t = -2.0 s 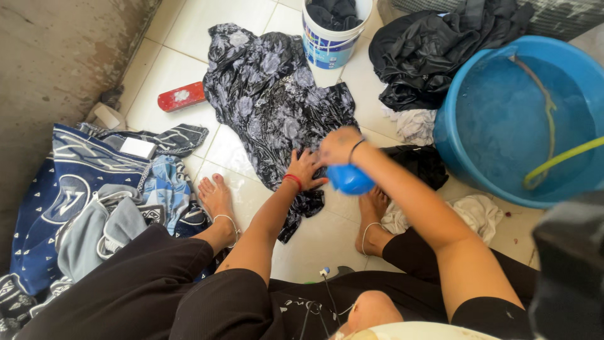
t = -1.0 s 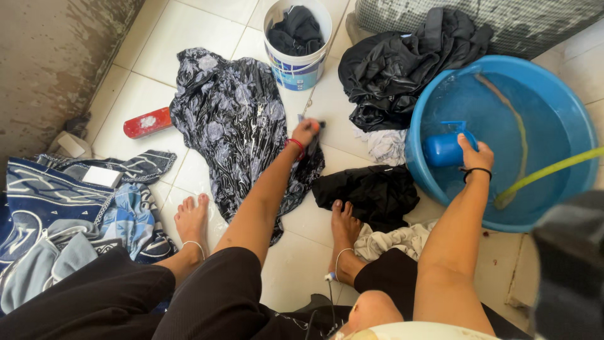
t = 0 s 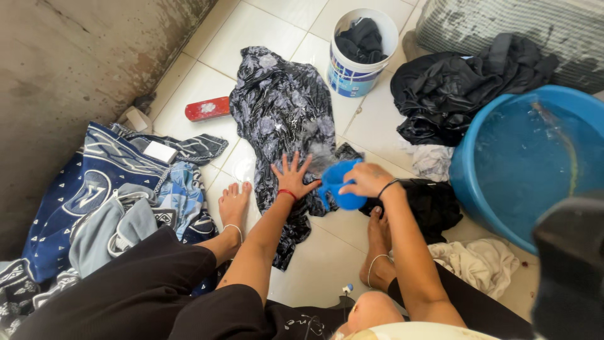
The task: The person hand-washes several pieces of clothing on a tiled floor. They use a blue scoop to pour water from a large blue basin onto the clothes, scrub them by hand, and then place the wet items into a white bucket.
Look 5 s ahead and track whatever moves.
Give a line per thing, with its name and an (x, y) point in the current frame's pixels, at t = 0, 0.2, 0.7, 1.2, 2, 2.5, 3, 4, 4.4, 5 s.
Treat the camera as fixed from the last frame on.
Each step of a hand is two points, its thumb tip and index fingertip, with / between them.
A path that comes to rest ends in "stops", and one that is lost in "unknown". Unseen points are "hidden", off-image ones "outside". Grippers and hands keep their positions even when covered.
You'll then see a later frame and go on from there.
black floral garment: (283, 137) (298, 145) (293, 152) (297, 178) (312, 198) (313, 203) (313, 210) (303, 198) (303, 192) (306, 195)
blue plastic scoop: (343, 185) (337, 204) (332, 200) (348, 203) (502, 172) (444, 127) (369, 160) (387, 140) stops
left hand: (320, 188)/(315, 160) (314, 211)/(317, 192) (313, 192)/(308, 172) (319, 211)/(311, 197) (329, 200)/(314, 199) (330, 177)/(325, 158) (316, 196)/(315, 174) (294, 184)/(301, 175) (292, 198)/(276, 174) (306, 182)/(301, 178)
right hand: (343, 193)/(348, 183) (333, 212)/(336, 199) (320, 207)/(323, 195) (330, 185)/(337, 176) (493, 171)/(504, 161) (461, 154)/(462, 151) (364, 175)/(366, 173) (317, 196)/(322, 178) (316, 203)/(321, 176) (313, 213)/(311, 187)

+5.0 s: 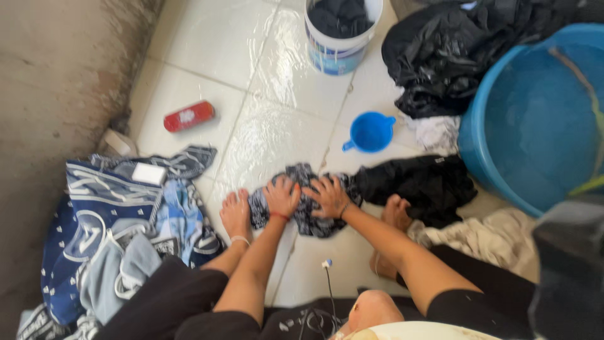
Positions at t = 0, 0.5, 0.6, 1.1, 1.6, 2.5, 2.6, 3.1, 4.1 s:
black floral garment: (304, 198) (306, 181) (310, 172) (480, 95) outside outside outside outside outside
left hand: (301, 185)/(295, 181) (302, 161)/(294, 165) (307, 151)/(298, 155) (491, 55)/(461, 47) (534, 145)/(551, 128) (575, 130)/(586, 137) outside outside (568, 157)/(572, 147)
right hand: (314, 214)/(307, 189) (315, 183)/(306, 165) (321, 175)/(313, 157) (528, 120)/(502, 67) (603, 173)/outside outside/(603, 176) outside outside outside

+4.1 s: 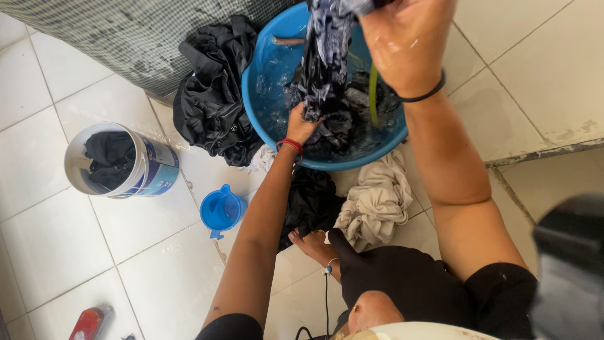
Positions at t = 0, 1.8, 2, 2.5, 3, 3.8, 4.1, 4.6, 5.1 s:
black floral garment: (326, 76) (96, 131) (109, 174) stops
blue plastic scoop: (222, 210) (222, 210) (222, 210) (230, 208) (231, 251) (174, 321) outside outside (168, 327)
cream garment: (376, 201) (376, 201) (376, 201) (376, 201) (405, 193) (210, 247) (198, 278) (201, 265) (208, 246)
left hand: (324, 116)/(319, 109) (33, 141)/(28, 135) (105, 188)/(100, 172) (231, 215)/(214, 209) (219, 257)/(209, 243) (174, 326)/(165, 323) outside (232, 287)/(217, 286) outside
right hand: outside (77, 124)/(107, 122) (159, 156)/(153, 144) (349, 206)/(344, 190) (392, 227)/(388, 211) (227, 227)/(212, 211) (226, 244)/(218, 228) (168, 309)/(148, 306) (202, 324)/(191, 321)

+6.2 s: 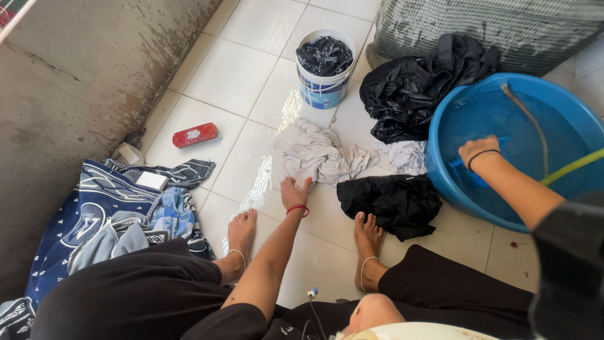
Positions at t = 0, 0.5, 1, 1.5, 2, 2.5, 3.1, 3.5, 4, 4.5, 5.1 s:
blue plastic scoop: (477, 168) (475, 151) stops
cream garment: (319, 156) (307, 154) (308, 161) (311, 161) (275, 188) (284, 190) (303, 193) (297, 200) (298, 163) (275, 91) (283, 157)
left hand: (309, 179)/(298, 184) (281, 171)/(285, 176) (291, 189)/(279, 190) (276, 181)/(272, 180) (221, 186)/(226, 176) (239, 181)/(241, 174) (300, 221)/(275, 186) (290, 217)/(282, 201) (266, 161)/(253, 149) (244, 136)/(238, 127) (284, 200)/(282, 193)
right hand: (472, 156)/(466, 158) (341, 169)/(338, 162) (313, 169)/(312, 169) (290, 181)/(275, 172) (294, 179)/(286, 161) (322, 190)/(319, 176) (322, 200)/(318, 170) (308, 209)/(314, 196) (291, 150)/(303, 138) (314, 113)/(318, 106) (379, 127)/(384, 124)

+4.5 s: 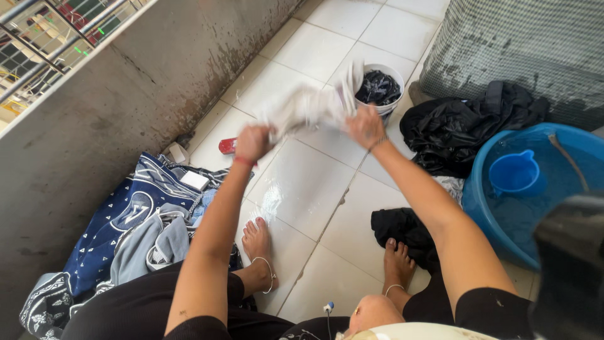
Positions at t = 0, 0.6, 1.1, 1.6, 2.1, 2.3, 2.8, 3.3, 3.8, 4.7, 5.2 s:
blue plastic scoop: (514, 174) (514, 174) (488, 174) (505, 175) (463, 129) (385, 158) (345, 169) (359, 158) (358, 158) (371, 135) (499, 192)
cream garment: (311, 106) (308, 169) (308, 170) (310, 167) (308, 170) (306, 168) (304, 177) (301, 169) (302, 172) (311, 177) (306, 184)
left hand: (279, 143)/(274, 134) (305, 210)/(303, 203) (337, 238)/(338, 214) (337, 237)/(339, 215) (322, 204)/(322, 194) (325, 212)/(321, 194) (320, 230)/(318, 210) (340, 218)/(343, 206) (335, 198)/(324, 193) (337, 236)/(337, 211) (329, 224)/(320, 224)
right hand: (344, 129)/(348, 123) (403, 148)/(407, 147) (495, 181)/(508, 168) (516, 177)/(527, 167) (483, 137)/(483, 125) (405, 160)/(403, 142) (361, 166)/(351, 154) (374, 160)/(368, 147) (372, 159)/(365, 145) (373, 154)/(357, 142) (487, 175)/(488, 178)

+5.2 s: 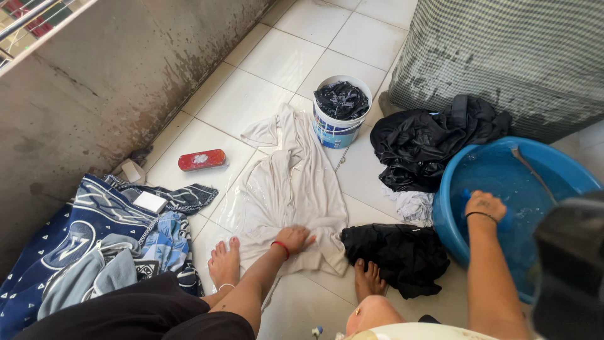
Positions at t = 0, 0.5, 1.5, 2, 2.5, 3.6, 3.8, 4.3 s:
blue plastic scoop: (491, 210) (516, 164) (344, 198) (346, 188) (375, 187) (370, 170) (370, 170) (347, 184)
cream garment: (293, 194) (311, 198) (302, 212) (307, 228) (312, 219) (303, 207) (301, 197) (299, 187)
left hand: (315, 237)/(306, 236) (335, 238)/(332, 232) (318, 236)/(309, 230) (322, 225)/(315, 225) (306, 147)/(298, 141) (270, 129)/(266, 132) (282, 91)/(271, 83) (314, 202)/(314, 188)
right hand: (478, 189)/(479, 191) (525, 159)/(526, 149) (352, 192)/(341, 178) (359, 184)/(357, 172) (383, 190)/(388, 183) (365, 194)/(371, 180) (372, 195)/(372, 189) (355, 204)/(353, 200)

